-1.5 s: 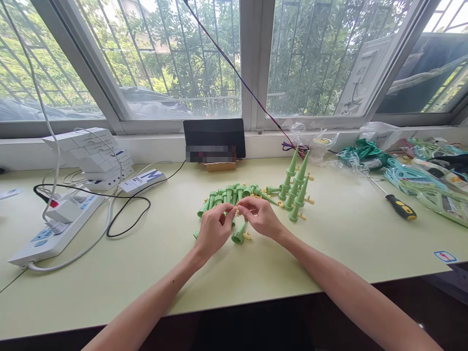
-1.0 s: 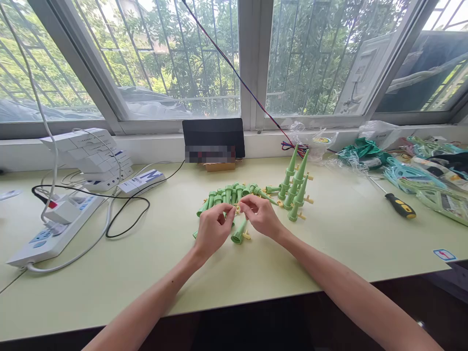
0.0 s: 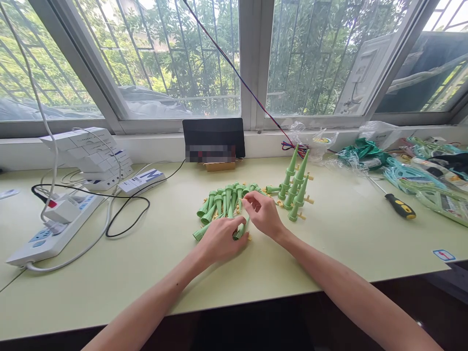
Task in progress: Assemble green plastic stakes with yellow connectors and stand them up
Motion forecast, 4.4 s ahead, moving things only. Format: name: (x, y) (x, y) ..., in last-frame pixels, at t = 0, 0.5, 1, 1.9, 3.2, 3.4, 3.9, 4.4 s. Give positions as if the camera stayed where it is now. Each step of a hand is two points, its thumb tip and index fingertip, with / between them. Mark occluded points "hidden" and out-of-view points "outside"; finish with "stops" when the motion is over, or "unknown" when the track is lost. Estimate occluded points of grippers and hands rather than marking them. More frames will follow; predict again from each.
green plastic stake: (241, 229) (236, 220) (234, 210) (227, 198) stops
left hand: (246, 233)/(243, 231) (242, 222)/(241, 225) (240, 208)/(236, 208) (237, 207)/(232, 207) (235, 207)/(232, 208) (235, 207)/(231, 207) (237, 208)/(232, 209) (238, 209)/(233, 209)
right hand: (244, 201)/(244, 204) (244, 200)/(244, 204) (243, 201)/(243, 204) (242, 205)/(241, 208) (240, 207)/(239, 209) stops

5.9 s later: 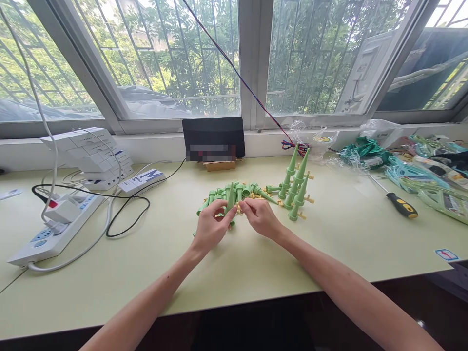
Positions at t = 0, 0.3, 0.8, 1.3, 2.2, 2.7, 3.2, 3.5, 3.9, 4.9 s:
right hand: (241, 203)/(246, 216) (240, 204)/(240, 211) (240, 204)/(242, 214) (239, 204)/(240, 212) (240, 202)/(245, 216) (240, 203)/(241, 212) (240, 202)/(246, 215) (239, 205)/(237, 209) (240, 205)/(240, 212) (240, 200)/(250, 220)

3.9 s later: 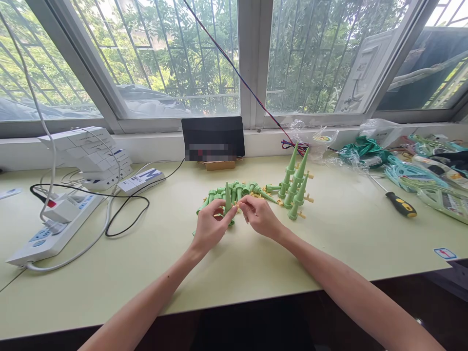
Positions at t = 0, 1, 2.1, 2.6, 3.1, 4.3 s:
right hand: (239, 204)/(239, 211) (240, 199)/(250, 219) (239, 201)/(248, 219) (238, 201)/(245, 214) (238, 204)/(240, 208) (240, 201)/(242, 211)

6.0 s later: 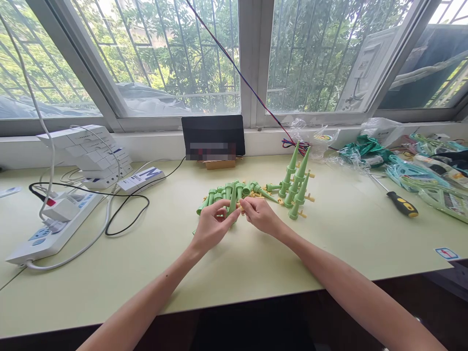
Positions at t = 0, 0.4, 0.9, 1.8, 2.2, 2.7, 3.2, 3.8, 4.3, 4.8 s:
green plastic stake: (233, 201) (233, 203) (233, 207) (242, 204) (240, 203) (239, 204) (244, 198) (253, 198) (319, 178) (327, 156)
small yellow connector: (240, 206) (239, 207) (237, 209) hidden hidden (233, 207) (243, 205) (258, 203) (302, 174) (321, 151)
left hand: (242, 212)/(237, 213) (240, 211)/(235, 212) (238, 211)/(235, 214) (245, 215)/(242, 206) (244, 216)/(241, 207) (245, 218)/(237, 203) (244, 215)/(236, 200) (238, 209)/(235, 203) (238, 210)/(236, 206) (238, 210)/(236, 207)
right hand: (239, 200)/(248, 215) (240, 199)/(246, 214) (234, 208)/(238, 209) (244, 197)/(247, 204) (236, 206)/(246, 207) (235, 209)/(239, 202) (242, 201)/(242, 192) (252, 205)/(251, 199) (306, 183)/(310, 182) (319, 158)/(327, 156)

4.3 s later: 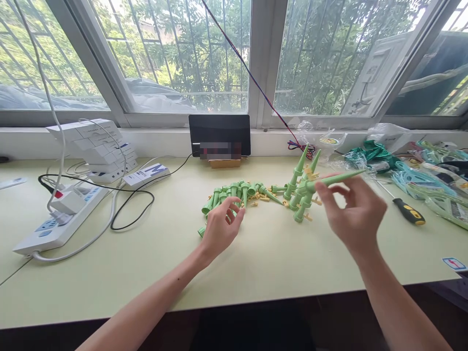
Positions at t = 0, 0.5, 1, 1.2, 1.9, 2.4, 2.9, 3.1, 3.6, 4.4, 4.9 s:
green plastic stake: (331, 181) (339, 160) (348, 157) (346, 157) (331, 160) (325, 167) (320, 175) stops
small yellow connector: (313, 176) (333, 155) (331, 163) (333, 169) (335, 173) (332, 178) (327, 184) stops
left hand: (245, 210)/(243, 206) (245, 210)/(243, 207) (245, 210)/(243, 208) (245, 210)/(243, 207) (245, 211)/(243, 208) (245, 211)/(243, 209) (246, 211)/(243, 209) (246, 211)/(244, 209) (245, 211)/(244, 209) (252, 222)/(249, 231) (254, 230)/(253, 238)
right hand: (318, 186)/(322, 185) (331, 161)/(339, 160) (346, 157)/(355, 142) (345, 155)/(351, 145) (333, 155)/(339, 140) (326, 161)/(329, 145) (323, 163)/(321, 150) (322, 161)/(319, 149) (323, 162)/(319, 157) (261, 191)/(255, 191) (253, 196)/(251, 187)

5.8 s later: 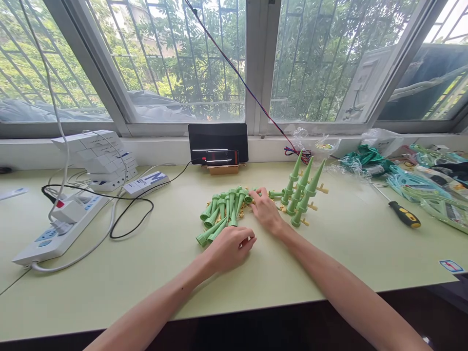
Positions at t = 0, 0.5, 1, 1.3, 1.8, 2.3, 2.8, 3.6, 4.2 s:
green plastic stake: (249, 199) (250, 202) (251, 199) (251, 198) (245, 198) (240, 205) (238, 199) (225, 190) (227, 192)
left hand: (254, 239)/(250, 248) (257, 243)/(254, 252) (256, 250)/(252, 262) (251, 245)/(248, 255) (242, 208)/(243, 203) (242, 205)/(242, 200) (247, 211)/(247, 197) (235, 201)/(236, 188) (237, 200)/(229, 185)
right hand: (253, 203)/(248, 195) (252, 205)/(248, 201) (256, 204)/(251, 201) (256, 202)/(252, 199) (251, 205)/(250, 202) (245, 208)/(247, 207) (249, 211)/(242, 207) (254, 198)/(249, 193) (253, 204)/(249, 202)

